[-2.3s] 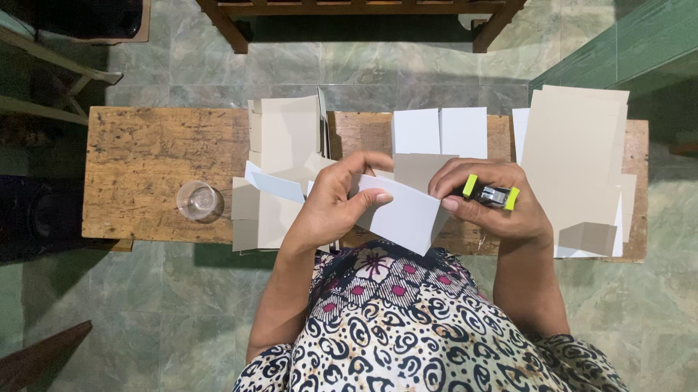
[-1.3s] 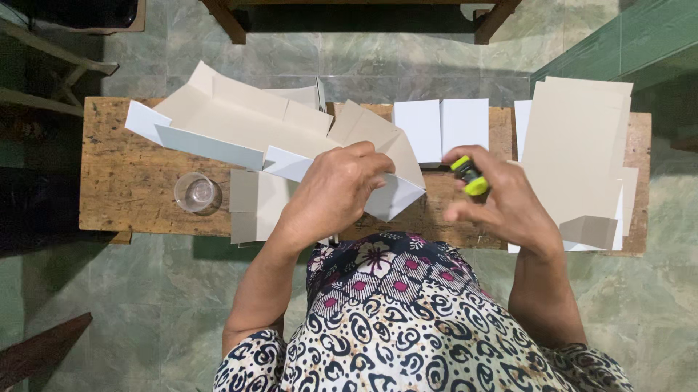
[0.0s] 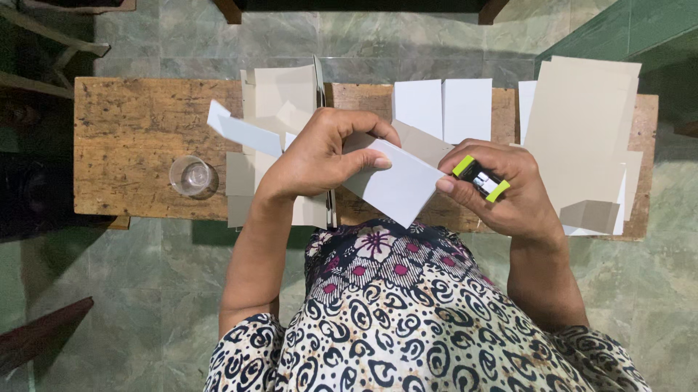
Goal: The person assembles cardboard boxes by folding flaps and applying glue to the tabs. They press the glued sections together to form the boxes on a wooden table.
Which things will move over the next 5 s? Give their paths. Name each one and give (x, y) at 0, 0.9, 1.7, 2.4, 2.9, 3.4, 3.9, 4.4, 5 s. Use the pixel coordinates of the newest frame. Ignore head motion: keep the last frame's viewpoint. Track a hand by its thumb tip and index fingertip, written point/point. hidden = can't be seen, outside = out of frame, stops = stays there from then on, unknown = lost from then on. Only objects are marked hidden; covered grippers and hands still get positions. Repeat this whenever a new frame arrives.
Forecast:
folded cardboard box with lid: (365, 169) (281, 124) (309, 104) (424, 210) (406, 183) (422, 108) (446, 89) (432, 93) (442, 86)
green and black stapler: (481, 180) (438, 182) (430, 193) (462, 154) (481, 124) (516, 144) (532, 166) (531, 163) (508, 172)
left hand: (388, 161)/(393, 145) (388, 169)/(399, 160) (407, 198)/(413, 176) (354, 214)/(358, 215) (330, 209)/(333, 205) (385, 216)/(395, 174) (380, 167)/(374, 165) (385, 181)/(393, 177) (400, 182)/(410, 170)
right hand: (439, 186)/(444, 178) (417, 208)/(430, 160) (419, 208)/(430, 190) (449, 148)/(429, 166) (453, 118)/(441, 117) (509, 116)/(512, 114) (537, 135)/(538, 139) (541, 132)/(542, 134) (522, 142)/(516, 137)

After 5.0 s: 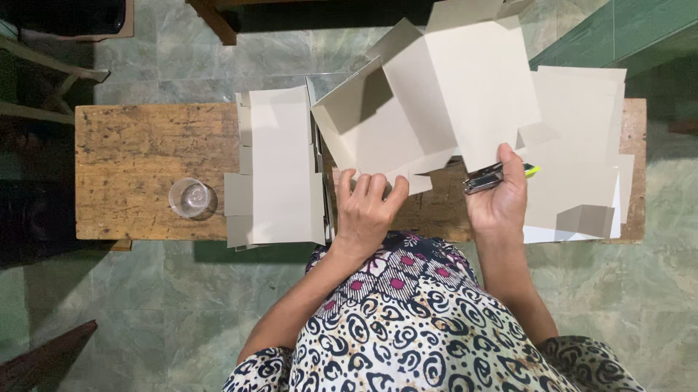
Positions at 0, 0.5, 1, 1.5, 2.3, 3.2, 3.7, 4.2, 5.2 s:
folded cardboard box with lid: (425, 98) (428, 107) (431, 120) (431, 159) (424, 180) (427, 181) (425, 183) (418, 188) (412, 176)
green and black stapler: (497, 177) (495, 191) (505, 200) (502, 198) (498, 209) (501, 210) (498, 211) (496, 214) (448, 223)
left hand: (391, 194)/(399, 182) (379, 180)/(390, 172) (391, 182)/(401, 177) (394, 195)/(399, 187) (399, 215)/(400, 213) (395, 212)/(400, 206) (396, 213)/(400, 208) (394, 211)/(399, 204) (417, 219)/(420, 217)
right hand: (508, 148)/(503, 142) (500, 168)/(499, 160) (500, 172)/(509, 158) (490, 169)/(490, 157) (479, 186)/(475, 170) (482, 189)/(482, 169) (479, 191)/(477, 173) (479, 196)/(479, 185) (442, 257)/(423, 210)

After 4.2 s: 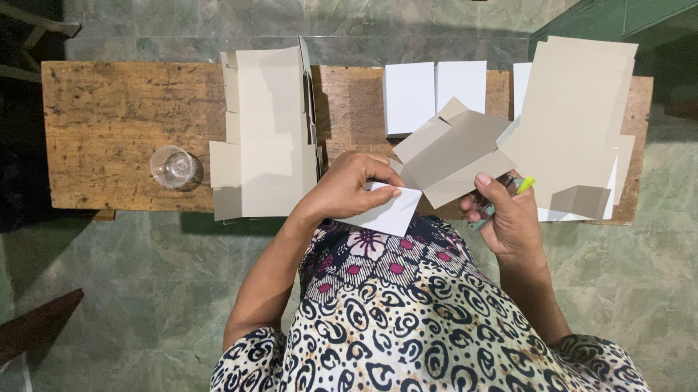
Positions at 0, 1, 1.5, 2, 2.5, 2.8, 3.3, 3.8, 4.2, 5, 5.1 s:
folded cardboard box with lid: (428, 172) (424, 161) (427, 162) (422, 163) (398, 118) (282, 72) (257, 137) stops
green and black stapler: (498, 200) (450, 209) (452, 210) (449, 206) (424, 171) (432, 121) (392, 141) (373, 150) (410, 149) (362, 176) (361, 174)
left hand: (395, 194)/(399, 187) (418, 203)/(422, 201) (420, 201)/(420, 196) (423, 200)/(421, 191) (396, 166)/(405, 166) (319, 122)/(324, 118) (291, 153)/(280, 145) (386, 160)/(367, 153) (401, 185)/(385, 187) (355, 160)/(371, 176) (353, 159)/(368, 175)
right hand: (483, 182)/(483, 170) (443, 244)/(424, 194) (439, 242)/(434, 206) (438, 234)/(433, 203) (412, 192)/(428, 154) (409, 137)/(423, 108) (393, 137)/(381, 120) (378, 141)/(370, 132) (445, 87)/(425, 90) (377, 125)/(378, 103) (372, 132)/(374, 119)

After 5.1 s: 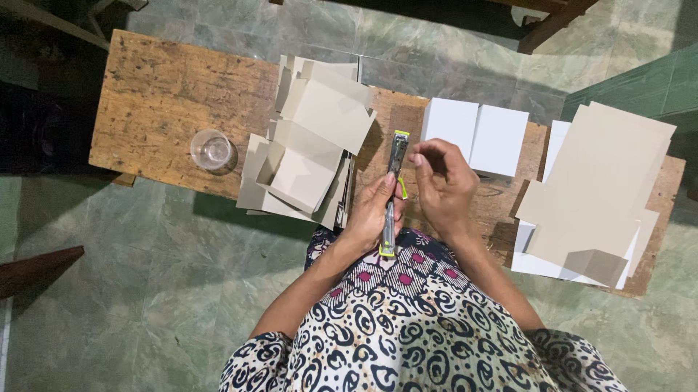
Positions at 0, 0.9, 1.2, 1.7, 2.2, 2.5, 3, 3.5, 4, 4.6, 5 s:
green and black stapler: (393, 193) (393, 200) (392, 191) (371, 169) (367, 184) (363, 177) (367, 176) (391, 172) (387, 171) (395, 179) (396, 181)
small green and white staple box: (400, 187) (400, 187) (400, 187) (400, 187) (398, 193) (391, 200) (400, 161) (412, 167) (408, 167) (414, 183) (417, 187)
left hand: (388, 176)/(399, 195) (391, 181)/(400, 196) (384, 171)/(397, 186) (382, 165)/(377, 165) (383, 175)/(372, 177) (378, 170)/(367, 172) (379, 167)/(379, 164) (401, 161)/(413, 146) (391, 163)/(407, 145) (402, 171)/(419, 161) (400, 173)/(420, 165)
right hand: (417, 156)/(421, 144) (405, 165)/(410, 159) (398, 170)/(403, 163) (422, 157)/(420, 157) (402, 191)/(400, 172) (397, 196)/(390, 176) (402, 182)/(403, 141) (418, 192)/(418, 162) (419, 187)/(426, 159) (436, 174)/(432, 151) (448, 175)/(443, 157)

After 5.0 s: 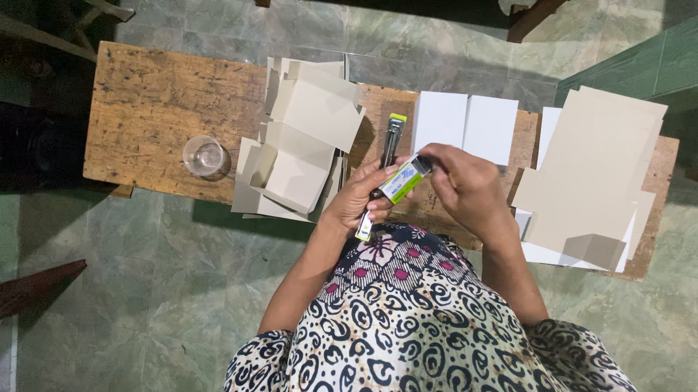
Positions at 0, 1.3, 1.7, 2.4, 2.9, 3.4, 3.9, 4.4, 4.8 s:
right hand: (432, 167)/(426, 150) (433, 167)/(429, 154) (425, 170)/(423, 156) (416, 167)/(422, 157) (425, 162)/(428, 156) (422, 167)/(428, 157) (421, 165)/(424, 154) (419, 162)/(420, 151) (422, 148)/(416, 142)

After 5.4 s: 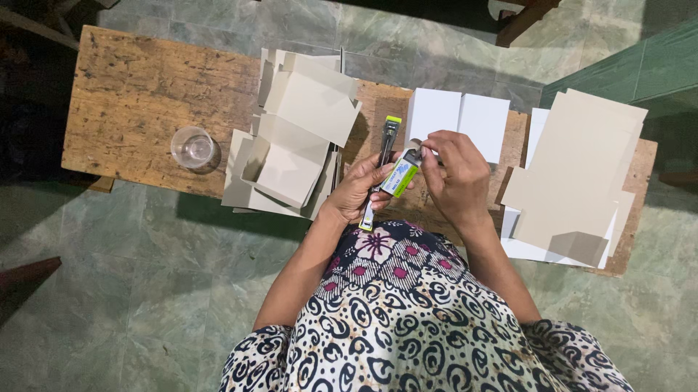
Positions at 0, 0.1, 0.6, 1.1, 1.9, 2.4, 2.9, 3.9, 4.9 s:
green and black stapler: (381, 172) (381, 172) (381, 173) (384, 174) (374, 167) (373, 168) (377, 171) (378, 172) (364, 161)
small green and white staple box: (400, 175) (402, 174) (402, 174) (405, 176) (396, 167) (393, 167) (396, 173) (398, 174) (384, 159)
left hand: (385, 165)/(401, 155) (386, 165)/(402, 155) (387, 165)/(402, 153) (392, 167)/(406, 158) (380, 160)/(394, 148) (379, 160)/(392, 147) (387, 164)/(398, 157) (388, 164)/(401, 164) (369, 154)/(382, 142)
right hand: (426, 149)/(428, 143) (425, 149)/(428, 143) (430, 164)/(428, 154) (424, 164)/(427, 152) (438, 155)/(435, 155) (442, 156)/(431, 150) (415, 158)/(414, 149) (414, 159)/(414, 153) (426, 169)/(425, 175)

